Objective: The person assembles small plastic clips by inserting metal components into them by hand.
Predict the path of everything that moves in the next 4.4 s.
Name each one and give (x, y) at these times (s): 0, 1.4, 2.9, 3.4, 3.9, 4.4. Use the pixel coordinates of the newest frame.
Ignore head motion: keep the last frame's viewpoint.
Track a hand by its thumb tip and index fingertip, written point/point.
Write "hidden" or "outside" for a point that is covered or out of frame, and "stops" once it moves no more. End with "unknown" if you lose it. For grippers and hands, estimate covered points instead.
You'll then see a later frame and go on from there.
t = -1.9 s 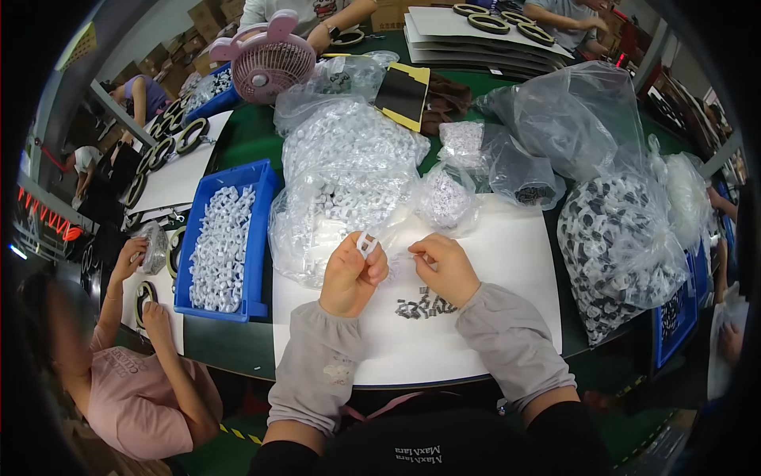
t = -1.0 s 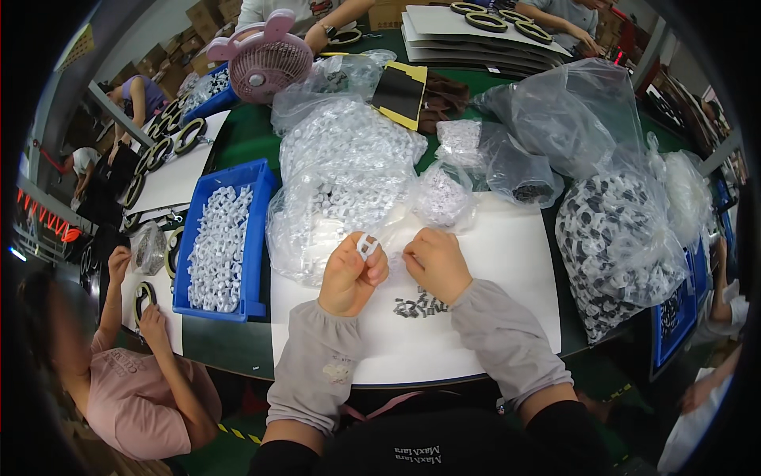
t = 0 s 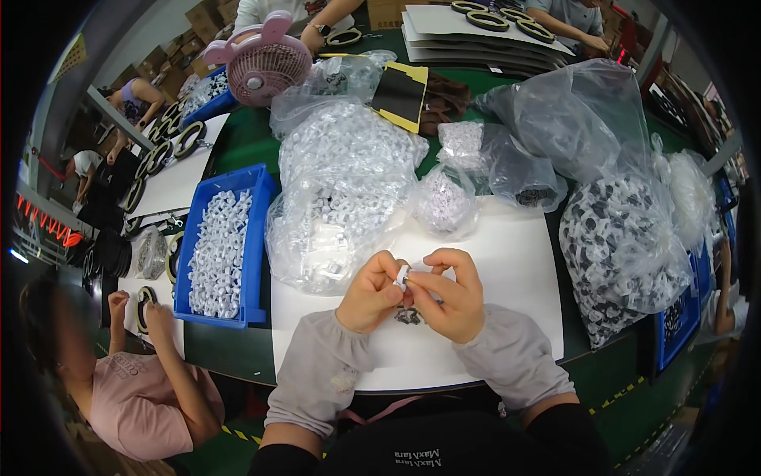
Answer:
white plastic clip: hidden hidden (338, 238) (376, 251) (420, 268) (400, 256)
left hand: (395, 287)/(395, 277) (342, 244)/(339, 229) (317, 239)/(335, 232) (353, 250)/(370, 241) (401, 271)/(413, 266) (390, 266)/(394, 259)
right hand: (421, 285)/(417, 274) (665, 443)/(636, 447) (427, 283)/(428, 280) (421, 295)/(423, 295) (425, 280)/(426, 272) (417, 292)/(406, 267)

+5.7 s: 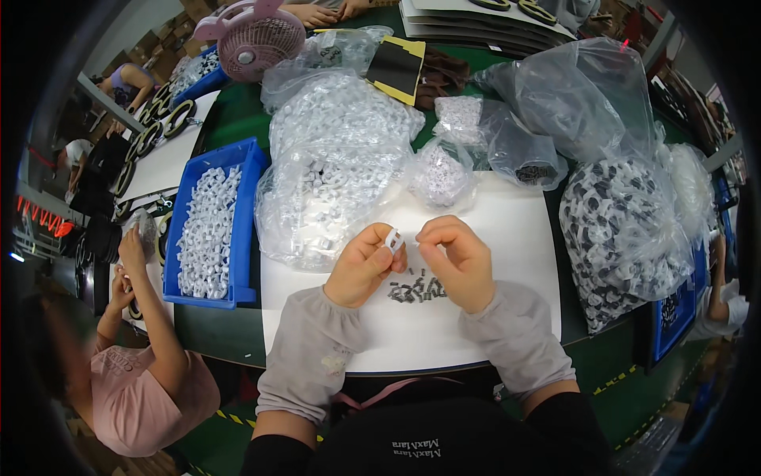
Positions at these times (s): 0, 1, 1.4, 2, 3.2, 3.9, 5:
white plastic clip: hidden hidden hidden (306, 205) (411, 248) (405, 239) (317, 216)
left hand: (385, 249)/(393, 244) (398, 257)/(392, 233) (257, 209)/(260, 193) (293, 201)/(309, 195) (393, 245)/(403, 247) (395, 243)/(399, 236) (299, 216)/(318, 225)
right hand: (422, 248)/(423, 240) (418, 270)/(410, 246) (431, 245)/(423, 228) (417, 271)/(418, 270) (419, 262)/(419, 256) (419, 271)/(409, 249) (430, 246)/(427, 227)

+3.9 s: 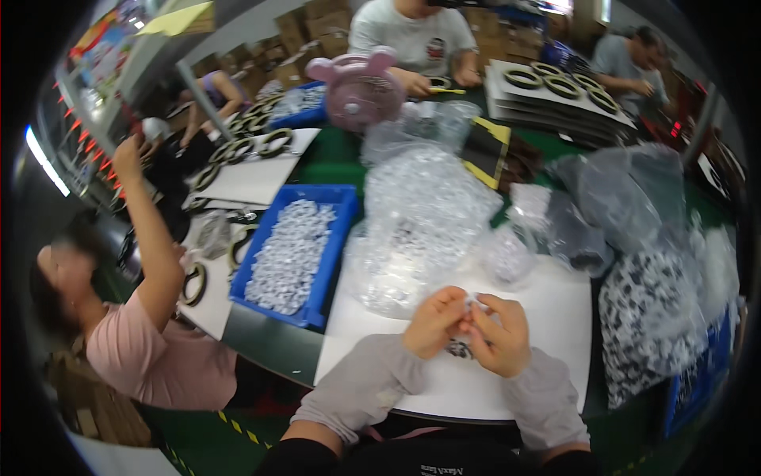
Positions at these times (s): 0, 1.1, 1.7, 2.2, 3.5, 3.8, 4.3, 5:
white plastic clip: (471, 301) (402, 267) (427, 280) (443, 289) (470, 310) (469, 314) (474, 314) hidden
left hand: (461, 303)/(465, 298) (387, 264)/(401, 274) (412, 280)/(428, 282) (431, 288)/(441, 292) (463, 318)/(463, 315) (461, 318)/(466, 316) (464, 316)/(466, 297) (321, 254)/(339, 240)
right hand: (477, 329)/(475, 309) (488, 311)/(489, 294) (464, 304)/(460, 299) (480, 303)/(478, 297) (475, 329)/(479, 324) (475, 325)/(482, 323) (477, 321)/(475, 318) (477, 315)/(471, 300)

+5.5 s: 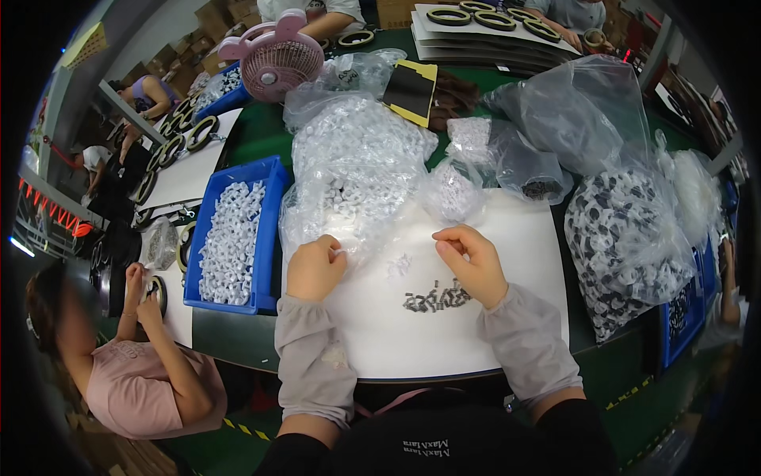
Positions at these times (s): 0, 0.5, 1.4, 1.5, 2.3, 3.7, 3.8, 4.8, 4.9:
white plastic clip: hidden (332, 243) hidden hidden (423, 250) (407, 245) (406, 245) (379, 233) (381, 233)
left hand: (343, 257)/(338, 249) (317, 244)/(323, 239) (428, 265)/(428, 257) (428, 264)/(429, 260) (415, 256)/(420, 243) (400, 252)/(405, 244) (400, 253)/(405, 244) (367, 238)/(382, 231) (369, 237)/(384, 232)
right hand: (442, 246)/(437, 240) (437, 288)/(440, 282) (440, 257)/(440, 256) (441, 256)/(441, 255) (435, 261)/(439, 251) (431, 278)/(415, 250) (430, 279)/(413, 252) (425, 267)/(422, 258) (424, 268)/(421, 259)

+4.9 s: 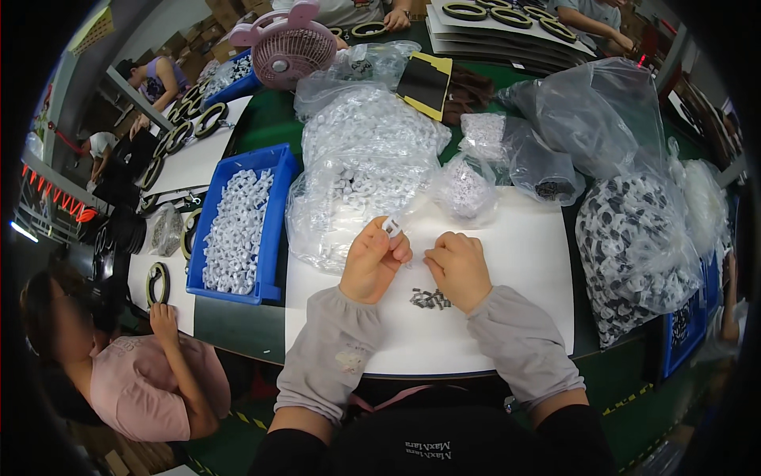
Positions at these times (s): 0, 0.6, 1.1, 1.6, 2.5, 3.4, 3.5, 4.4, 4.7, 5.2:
white plastic clip: (391, 227) (415, 246) (426, 264) (427, 264) hidden hidden hidden hidden hidden hidden
white plastic clip: hidden hidden hidden hidden hidden (354, 206) (366, 211) (401, 231) (428, 239) (438, 251)
left hand: (379, 230)/(394, 225) (408, 254)/(417, 248) (427, 278)/(425, 261) (424, 277)/(423, 256) (361, 217)/(364, 197) (339, 209)/(349, 197) (351, 216)/(359, 202) (383, 232)/(397, 222) (411, 239)/(422, 235) (421, 250)/(431, 250)
right hand: (433, 264)/(430, 255) (439, 261)/(439, 246) (441, 273)/(442, 266) (433, 273)/(451, 252) (450, 246)/(452, 247) (453, 277)/(455, 274) (454, 273)/(456, 270) (429, 279)/(436, 276) (444, 257)/(446, 248) (442, 267)/(443, 259)

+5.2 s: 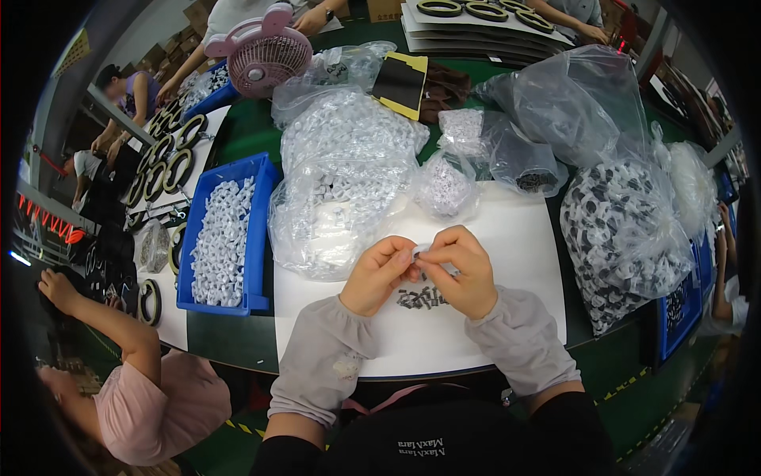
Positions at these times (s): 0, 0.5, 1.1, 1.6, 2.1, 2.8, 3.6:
white plastic clip: (421, 251) (402, 242) (381, 238) (363, 231) (379, 239) (412, 255) (410, 258)
left hand: (403, 251)/(414, 250) (388, 248)/(393, 238) (380, 249)/(383, 238) (346, 235)/(364, 230) (366, 244)/(380, 240) (412, 270)/(412, 257) (406, 272)/(407, 260)
right hand: (425, 266)/(426, 259) (408, 284)/(403, 253) (416, 275)/(404, 253) (408, 271)/(404, 267) (429, 255)/(422, 249) (424, 265)/(429, 258) (421, 264)/(424, 253)

